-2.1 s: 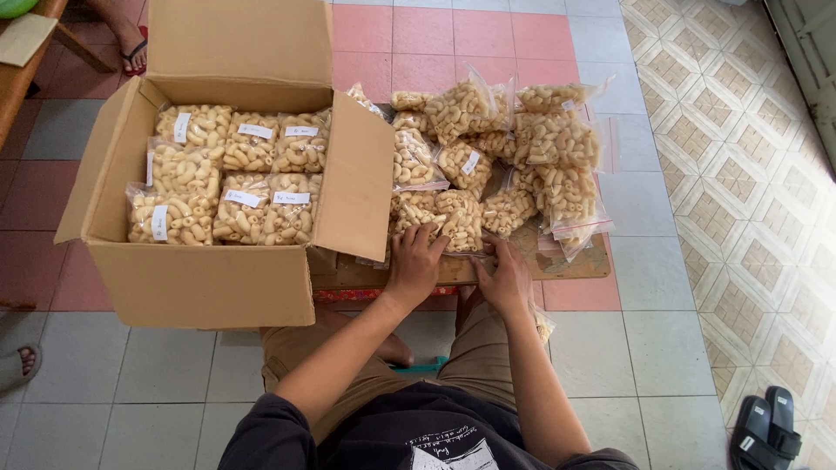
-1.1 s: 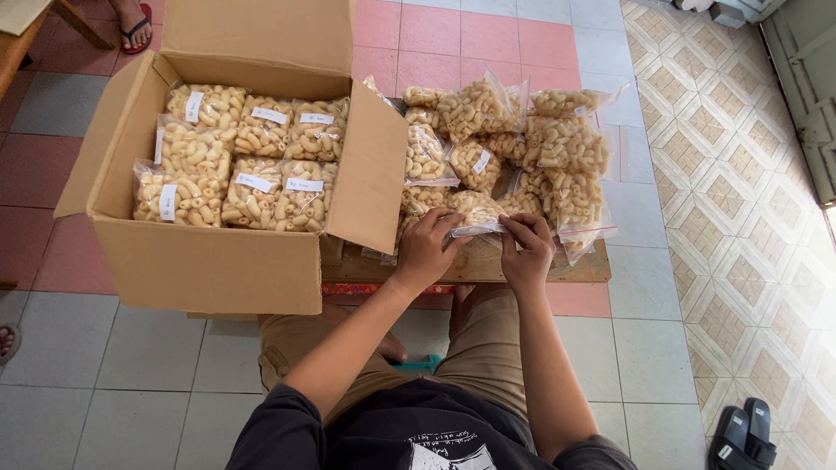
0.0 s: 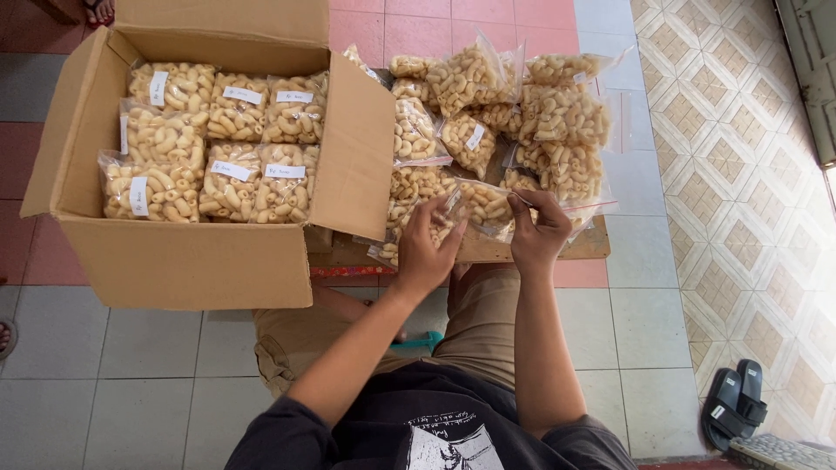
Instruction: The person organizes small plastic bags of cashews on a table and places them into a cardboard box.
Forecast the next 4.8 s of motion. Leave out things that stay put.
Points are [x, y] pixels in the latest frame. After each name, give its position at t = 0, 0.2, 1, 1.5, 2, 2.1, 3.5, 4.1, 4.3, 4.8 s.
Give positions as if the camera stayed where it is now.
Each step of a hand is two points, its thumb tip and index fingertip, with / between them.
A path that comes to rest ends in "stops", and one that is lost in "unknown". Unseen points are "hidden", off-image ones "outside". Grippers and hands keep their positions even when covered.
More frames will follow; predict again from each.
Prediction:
small clear bag of cashews: [483, 206] [502, 205] [476, 236] [470, 241] [467, 239] [465, 239] [442, 246] [448, 245] [453, 245] [455, 238]
left hand: [463, 220]/[447, 196] [456, 249]/[448, 235] [470, 222]/[464, 230] [451, 216]/[459, 230] [460, 226]/[456, 231] [462, 227]/[454, 232] [462, 255]/[420, 190] [451, 246]/[423, 207] [462, 262]/[441, 209] [461, 259]/[438, 207]
right hand: [509, 195]/[515, 192] [526, 201]/[530, 197] [486, 235]/[496, 219] [494, 228]/[501, 232] [489, 223]/[499, 221] [482, 227]/[494, 220] [461, 239]/[445, 225] [452, 260]/[466, 210] [461, 250]/[484, 205] [468, 235]/[496, 193]

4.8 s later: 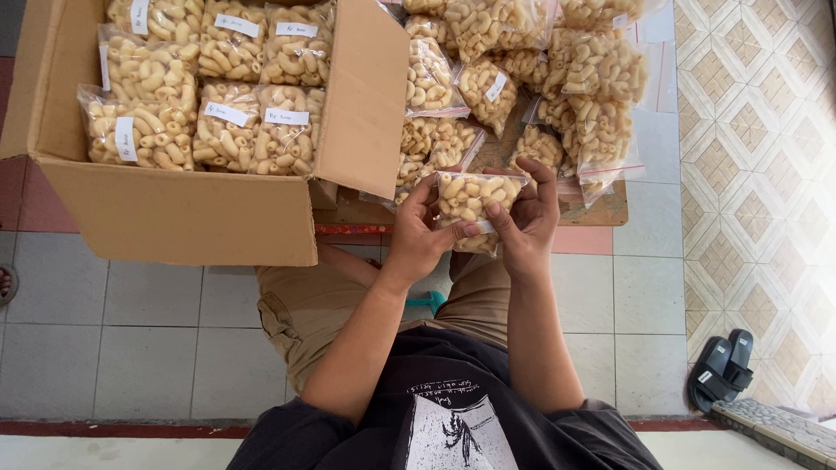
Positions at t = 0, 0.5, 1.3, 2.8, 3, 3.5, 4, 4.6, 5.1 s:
small clear bag of cashews: [477, 209] [476, 208] [478, 207] [450, 205] [440, 197] [393, 171] [232, 71] [99, 21] [103, 11]
left hand: [482, 233]/[460, 173] [454, 203]/[455, 183] [471, 213]/[462, 182] [452, 223]/[426, 188] [442, 218]/[417, 181] [392, 192]/[367, 157] [122, 109]/[117, 84] [122, 79]/[82, 23] [125, 73]/outside
right hand: [492, 207]/[525, 163] [503, 196]/[529, 164] [505, 192]/[550, 157] [466, 223]/[511, 151] [469, 203]/[503, 142] [424, 192]/[459, 110] [244, 65]/outside [114, 10]/outside [137, 37]/outside

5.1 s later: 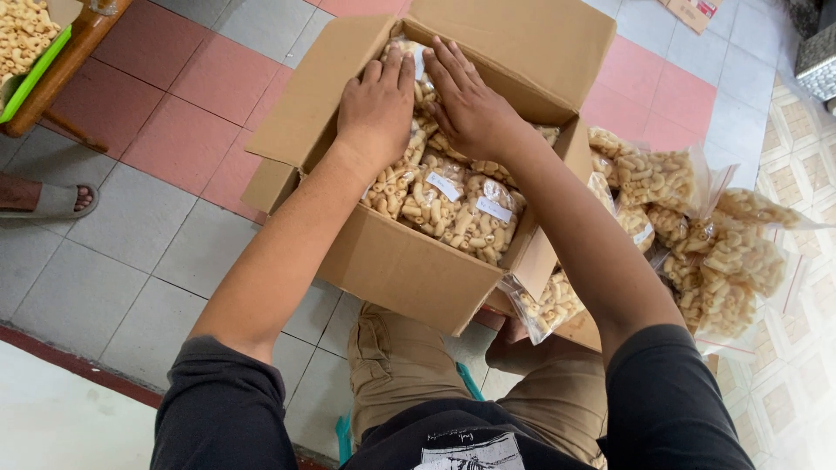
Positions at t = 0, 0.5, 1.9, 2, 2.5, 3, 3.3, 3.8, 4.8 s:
small clear bag of cashews: [413, 72] [414, 71] [433, 71] stops
small clear bag of cashews: [551, 302] [551, 302] [551, 302] [551, 302] [551, 302] [572, 286] [576, 288] [634, 333] [654, 339]
left hand: [391, 116]/[404, 52] [390, 110]/[405, 49] [521, 172]/[513, 106] [565, 200]/[561, 133] [663, 337]/[669, 284] [560, 333]/[558, 310] [549, 333]/[569, 310] [625, 321]/[626, 310] [659, 342]/[655, 335]
right hand: [436, 103]/[431, 53] [432, 104]/[427, 50] [525, 142]/[538, 95] [571, 169]/[584, 127] [671, 292]/[677, 271] [556, 342]/[568, 301] [562, 334]/[577, 301] [662, 320]/[658, 323] [659, 339]/[665, 334]

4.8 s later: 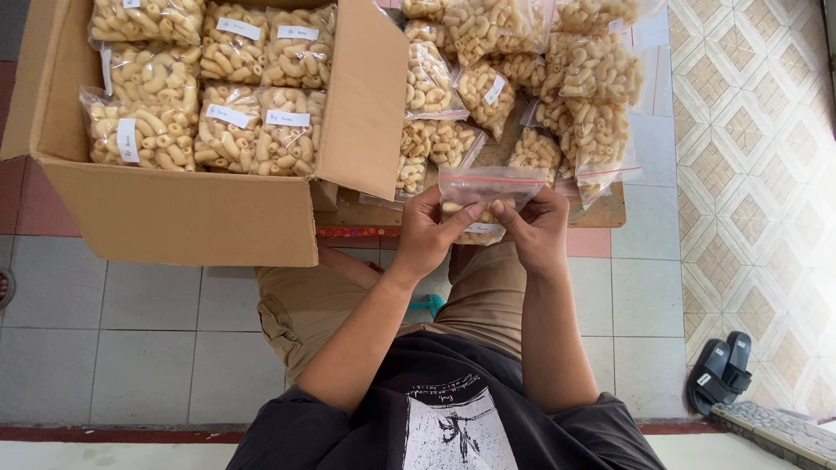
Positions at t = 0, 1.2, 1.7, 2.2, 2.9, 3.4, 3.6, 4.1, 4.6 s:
small clear bag of cashews: [481, 209] [467, 211] [465, 216] [464, 213] [460, 207] [467, 207] stops
left hand: [481, 210]/[478, 204] [478, 223]/[431, 151] [478, 229]/[439, 162] [465, 213]/[437, 163] [464, 212]/[450, 174] [463, 206]/[456, 197] [465, 208]/[454, 198] [464, 208]/[454, 195] [471, 222]/[455, 194]
right hand: [491, 207]/[500, 199] [481, 209]/[475, 168] [488, 229]/[496, 174] [473, 223]/[505, 171] [472, 209]/[504, 160] [477, 204]/[518, 164] [475, 203]/[513, 163] [497, 191]/[510, 170] [513, 180]/[503, 170]

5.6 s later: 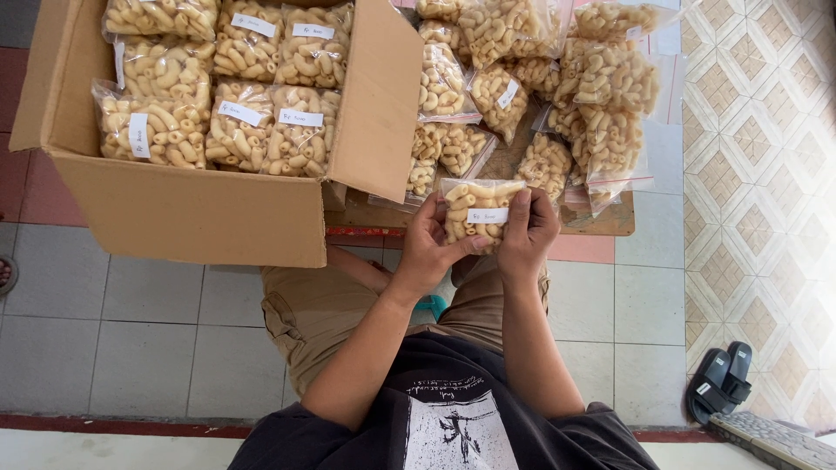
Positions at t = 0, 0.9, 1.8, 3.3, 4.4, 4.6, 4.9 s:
small clear bag of cashews: [482, 213] [478, 216] [471, 208] [450, 180] [126, 74] [146, 77] [149, 78]
left hand: [482, 242]/[463, 201] [469, 226]/[457, 200] [458, 210]/[446, 192] [423, 213]/[406, 182] [100, 110]/[81, 72] [141, 118]/[116, 72] [151, 116]/[123, 62]
right hand: [528, 191]/[506, 205] [498, 205]/[495, 210] [487, 217]/[522, 168] [470, 199]/[495, 163] [116, 86]/[99, 47] [134, 89]/[102, 50] [141, 107]/[115, 77]

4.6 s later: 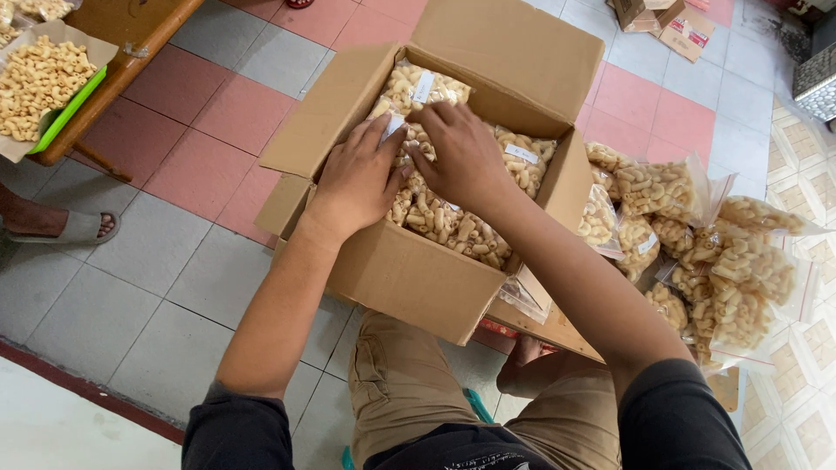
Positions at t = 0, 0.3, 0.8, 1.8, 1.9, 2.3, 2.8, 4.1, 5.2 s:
small clear bag of cashews: [666, 307] [666, 307] [666, 307] [666, 307] [666, 307] [666, 307] [666, 307] [659, 320] [664, 352]
left hand: [403, 172]/[400, 134] [403, 170]/[402, 127] [407, 164]/[403, 123] [421, 172]/[397, 111] [426, 174]/[401, 112] [487, 203]/[509, 127] [677, 361]/[698, 333] [627, 336]/[647, 326] [663, 335]/[656, 341]
right hand: [416, 152]/[411, 121] [422, 168]/[413, 142] [423, 169]/[421, 141] [429, 145]/[431, 128] [437, 149]/[435, 128] [517, 188]/[520, 153] [672, 327]/[684, 309] [658, 347]/[668, 342] [682, 353]/[689, 336]

